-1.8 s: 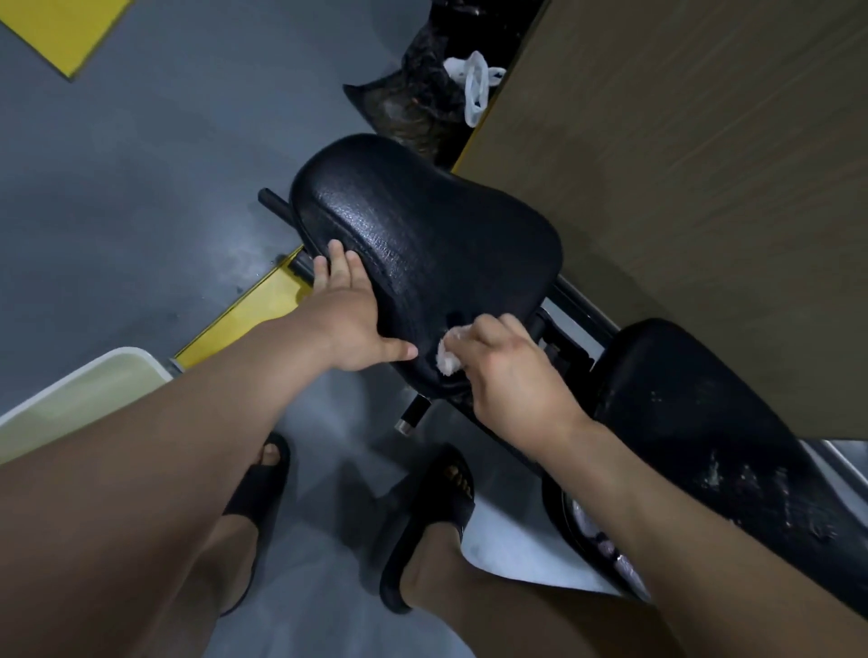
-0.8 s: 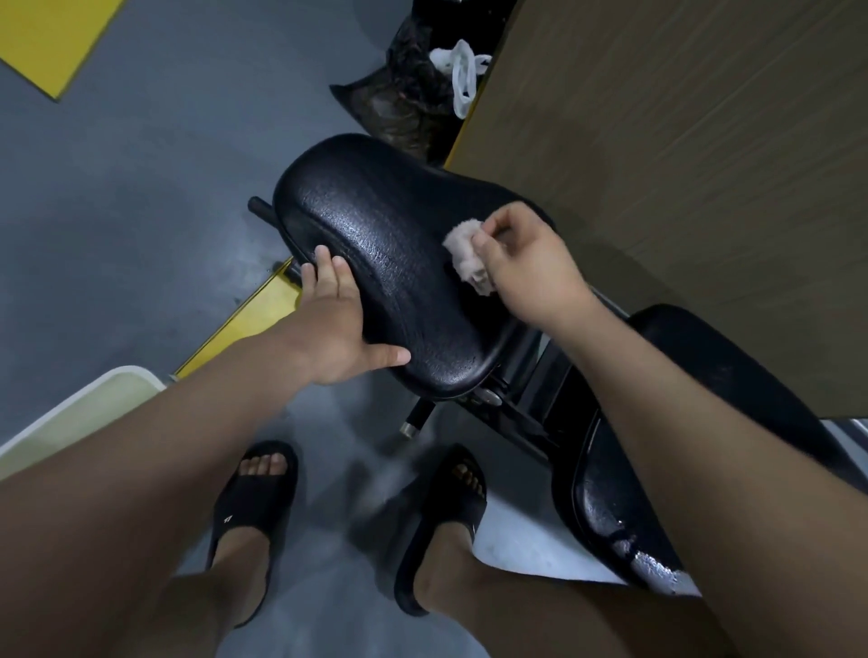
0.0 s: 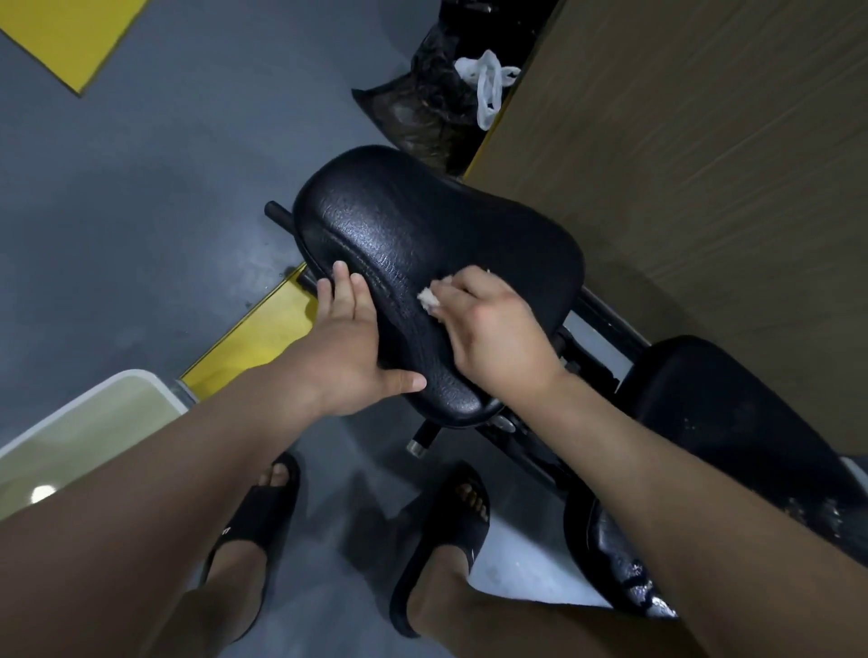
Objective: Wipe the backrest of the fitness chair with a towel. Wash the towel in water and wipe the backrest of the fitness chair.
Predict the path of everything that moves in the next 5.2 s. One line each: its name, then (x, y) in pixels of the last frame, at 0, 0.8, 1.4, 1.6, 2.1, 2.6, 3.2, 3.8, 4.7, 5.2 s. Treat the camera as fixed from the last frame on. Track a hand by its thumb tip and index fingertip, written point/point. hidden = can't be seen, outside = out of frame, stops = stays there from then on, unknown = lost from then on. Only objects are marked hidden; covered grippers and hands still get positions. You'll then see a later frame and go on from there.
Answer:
small off-white towel: (431, 300) (485, 281) (642, 484) (779, 584) (777, 590) hidden hidden hidden (752, 543) hidden
purple and grey towel: hidden hidden hidden hidden hidden outside (57, 584) outside (494, 406) outside
left hand: (424, 376)/(355, 274) (422, 372)/(352, 267) (564, 373)/(571, 400) (680, 441)/(666, 466) (639, 470)/(632, 460) (8, 470)/(27, 471) (48, 593)/(38, 588) outside/(28, 458) (471, 281)/(484, 345) (45, 464)/(28, 465)
right hand: (434, 301)/(435, 296) (496, 271)/(497, 273) (582, 435)/(586, 376) (686, 466)/(670, 483) (740, 497)/(726, 469) (272, 464)/(268, 468) (102, 556)/(104, 550) (55, 457)/(30, 449) (444, 352)/(462, 354) (131, 419)/(108, 430)

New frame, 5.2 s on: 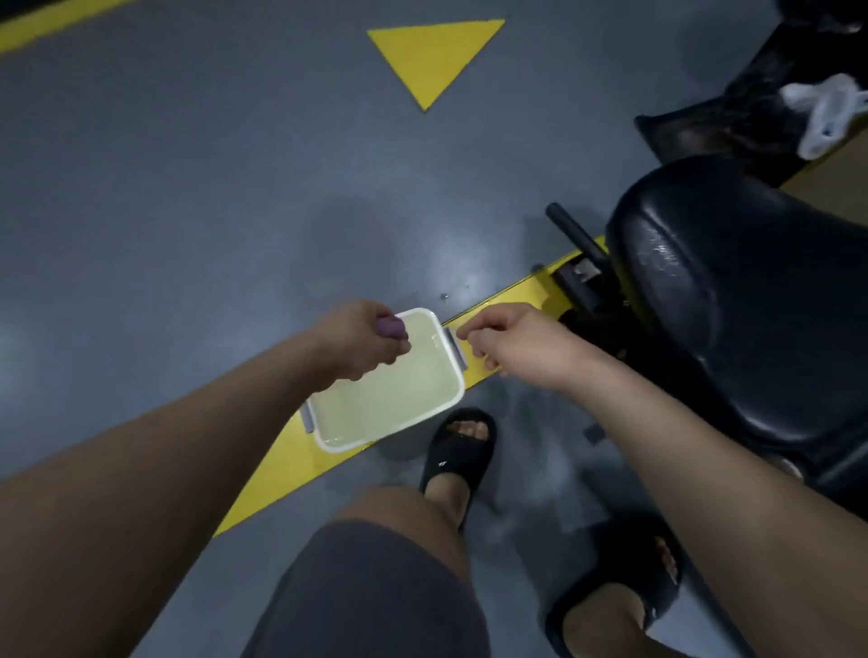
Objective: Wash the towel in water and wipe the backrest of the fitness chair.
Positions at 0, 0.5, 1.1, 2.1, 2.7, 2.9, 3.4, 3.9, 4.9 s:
purple and grey towel: (389, 328) hidden hidden hidden (338, 325) (327, 320) hidden hidden (742, 290)
left hand: (409, 347)/(399, 345) (365, 336)/(349, 364) (392, 344)/(376, 362) (339, 322)/(336, 330) (345, 363)/(329, 345) (363, 379)/(334, 346) (338, 340)/(334, 343) (338, 344)/(330, 346) (669, 251)/(652, 251)
right hand: (474, 332)/(456, 335) (430, 350)/(425, 361) (427, 355)/(414, 355) (361, 324)/(369, 328) (376, 345)/(349, 312) (352, 318)/(365, 327) (371, 324)/(370, 330) (366, 356)/(366, 340) (686, 295)/(661, 257)

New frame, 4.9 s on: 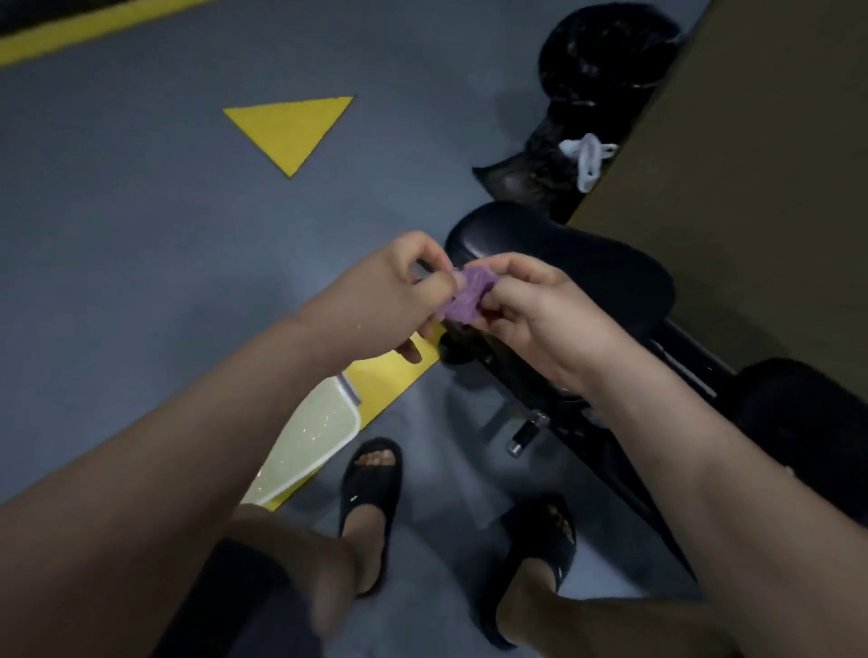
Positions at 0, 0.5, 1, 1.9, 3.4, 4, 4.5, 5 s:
purple and grey towel: (468, 294) (598, 340) (603, 364) (617, 343) (611, 349) (577, 342) (586, 319) (570, 284)
left hand: (458, 274)/(450, 275) (590, 316)/(598, 303) (615, 303)/(610, 317) (606, 325)/(585, 305) (582, 347)/(583, 344) (544, 320)/(541, 304) (520, 319)/(526, 296) (508, 310)/(512, 283)
right hand: (481, 302)/(462, 278) (644, 349)/(623, 318) (628, 335)/(621, 326) (653, 325)/(659, 334) (627, 381)/(627, 362) (582, 347)/(588, 320) (562, 336)/(553, 297) (560, 262)/(603, 246)

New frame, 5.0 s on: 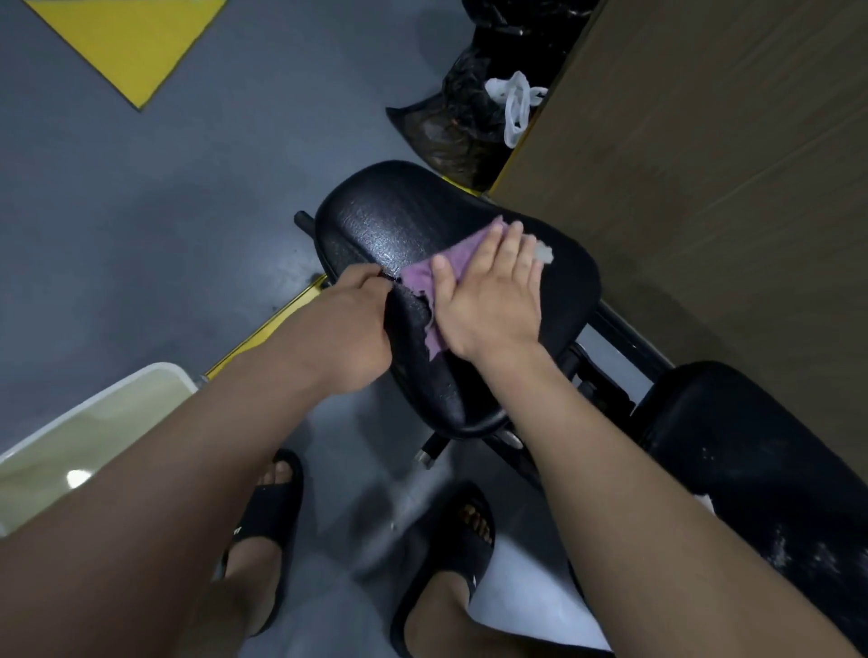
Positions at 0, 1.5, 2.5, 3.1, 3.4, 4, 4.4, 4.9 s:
purple and grey towel: (464, 281) (396, 338) (497, 405) (515, 359) (501, 390) (536, 336) (561, 279) (498, 242)
left hand: (375, 326)/(386, 283) (262, 331)/(267, 321) (412, 373)/(424, 337) (421, 380)/(465, 353) (437, 391)/(468, 362) (463, 379)/(468, 366) (480, 363)/(468, 262) (480, 351)/(469, 252)
right hand: (448, 256)/(505, 229) (374, 383)/(379, 309) (497, 434)/(513, 379) (539, 348)/(566, 360) (512, 376)/(559, 381) (545, 326)/(590, 338) (573, 259)/(574, 265) (511, 201)/(507, 220)

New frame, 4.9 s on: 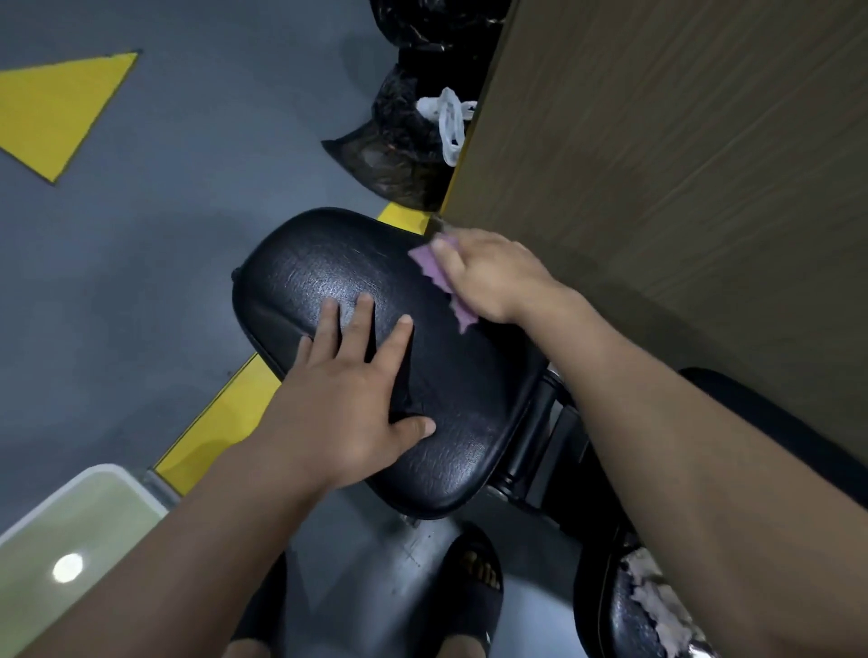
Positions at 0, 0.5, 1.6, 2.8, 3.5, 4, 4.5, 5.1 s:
purple and grey towel: (443, 275) (336, 252) (263, 284) (318, 240) (280, 326) (303, 351) (279, 328) (319, 359)
left hand: (435, 411)/(406, 300) (418, 401)/(332, 280) (265, 416)/(301, 377) (326, 239)/(309, 198) (267, 292)/(240, 269) (277, 325)/(286, 334) (283, 321)/(230, 275) (361, 397)/(362, 334)
right hand: (447, 232)/(451, 249) (323, 215)/(339, 216) (216, 289)/(252, 294) (453, 340)/(442, 317) (456, 345)/(447, 323) stops

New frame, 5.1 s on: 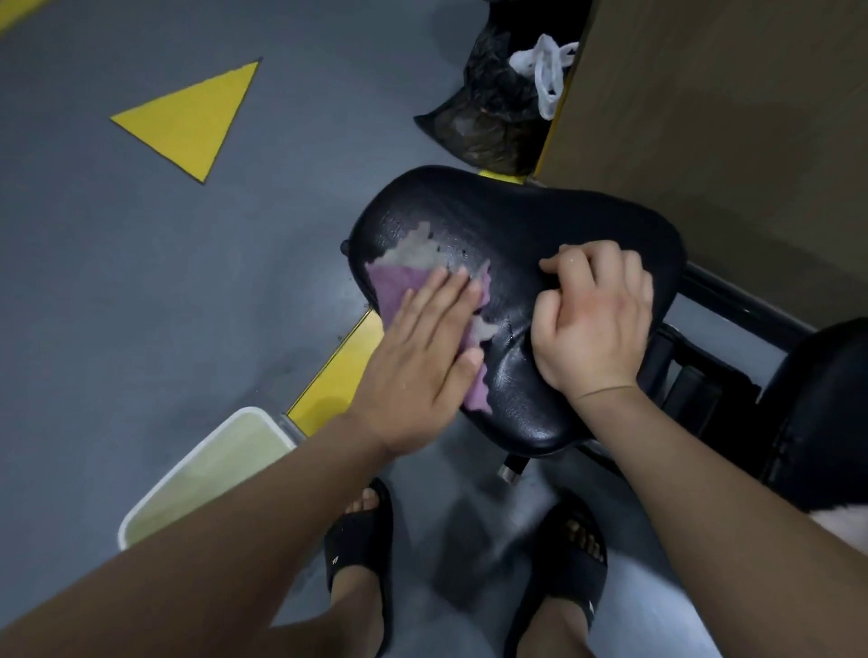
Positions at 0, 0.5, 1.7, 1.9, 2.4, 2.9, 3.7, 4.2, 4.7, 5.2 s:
purple and grey towel: (427, 305) (428, 239) (481, 329) (481, 277) (516, 293) (572, 385) (597, 283) (621, 271) (585, 331) (602, 382)
left hand: (467, 342)/(467, 281) (467, 246)/(453, 185) (508, 375)/(515, 306) (513, 301)/(510, 241) (556, 334)/(549, 269) (555, 382)/(554, 294) (613, 298)/(605, 236) (657, 286)/(630, 221) (554, 366)/(554, 309) (566, 370)/(564, 355)
right hand: (558, 288)/(553, 271) (559, 289)/(554, 270) (605, 376)/(598, 321) (608, 372)/(602, 318) (645, 371)/(621, 347) (642, 358)/(624, 343) (676, 359)/(631, 303) (726, 364)/(686, 364) (632, 359)/(612, 344) (644, 370)/(638, 354)

